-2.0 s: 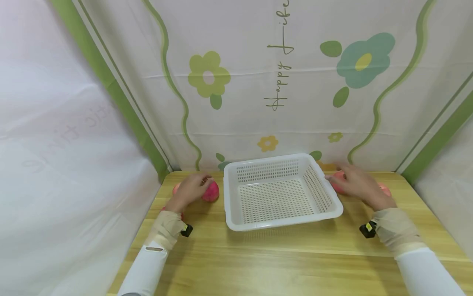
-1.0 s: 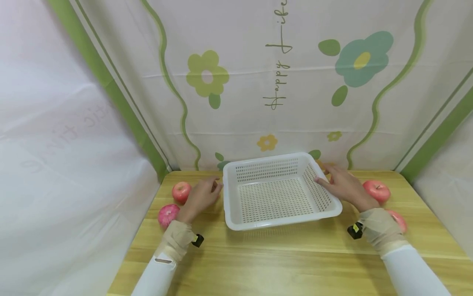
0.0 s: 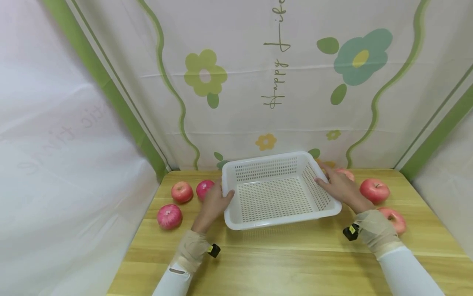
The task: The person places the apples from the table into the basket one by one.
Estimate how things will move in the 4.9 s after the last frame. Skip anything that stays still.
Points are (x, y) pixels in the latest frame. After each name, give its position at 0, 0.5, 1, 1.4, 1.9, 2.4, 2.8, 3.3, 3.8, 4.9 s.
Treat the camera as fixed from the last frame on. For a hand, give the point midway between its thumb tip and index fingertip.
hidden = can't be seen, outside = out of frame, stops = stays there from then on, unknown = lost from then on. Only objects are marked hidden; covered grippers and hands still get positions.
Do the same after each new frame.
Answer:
white plastic basket: (276, 191) (276, 190) (276, 192) (276, 194) (275, 197) (276, 202) (275, 206) stops
left hand: (230, 185) (226, 185) (226, 183) (226, 184) (225, 186) (223, 190) stops
right hand: (318, 171) (318, 171) (320, 174) (321, 178) (322, 183) (324, 188) (326, 192) (325, 192) (324, 192) (341, 169)

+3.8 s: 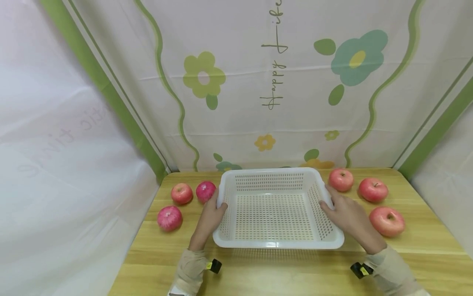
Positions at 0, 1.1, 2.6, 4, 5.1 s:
right hand: (324, 194) (341, 171) (338, 173) (338, 176) (341, 176)

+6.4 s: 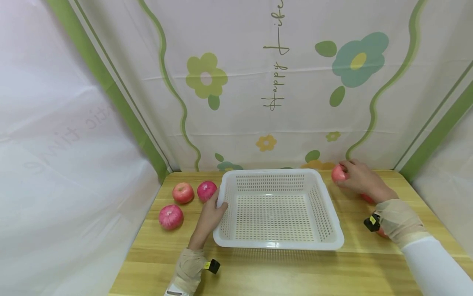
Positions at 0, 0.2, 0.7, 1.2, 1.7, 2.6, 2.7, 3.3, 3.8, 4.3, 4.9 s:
small pinkish-red apple: (340, 175) (339, 174) (336, 172) (332, 170) (329, 167) (322, 167) (320, 167) (310, 169) (302, 169) (294, 171) (286, 174)
right hand: (340, 173) (340, 172) (336, 170) (332, 168) (328, 165) (321, 166) (319, 166) (308, 168) (300, 168) (292, 170) (284, 174)

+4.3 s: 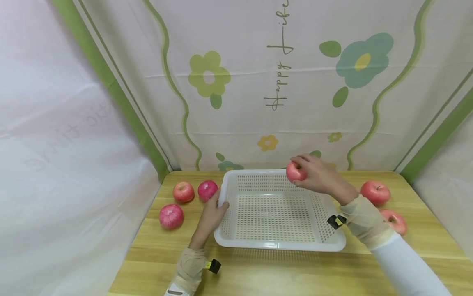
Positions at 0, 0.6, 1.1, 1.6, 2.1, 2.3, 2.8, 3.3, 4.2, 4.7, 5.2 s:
small pinkish-red apple: (296, 172) (288, 175) (280, 179) (273, 182) (270, 184) (268, 184) (262, 186) (258, 187) (250, 191) (247, 191) (244, 194)
right hand: (294, 171) (286, 174) (277, 180) (271, 183) (266, 185) (265, 185) (259, 187) (254, 188) (247, 192) (243, 193) (240, 196)

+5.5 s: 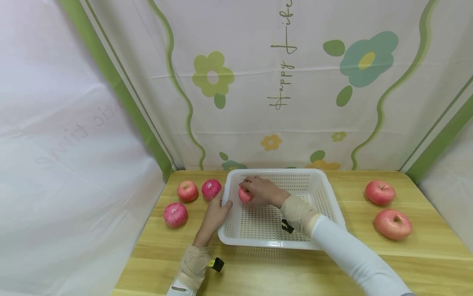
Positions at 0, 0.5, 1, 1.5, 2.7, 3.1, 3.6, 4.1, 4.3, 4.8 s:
right hand: (243, 196) (241, 199) (241, 199) (242, 198) (249, 192) (254, 192) (261, 192) (267, 189) (270, 188) (277, 186)

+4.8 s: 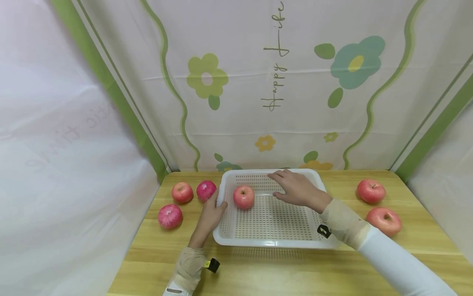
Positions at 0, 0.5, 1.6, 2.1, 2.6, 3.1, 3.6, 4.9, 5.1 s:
right hand: (272, 186) (279, 184) (292, 179) (299, 176) (309, 174) (317, 175) (328, 174) (355, 175) (357, 176)

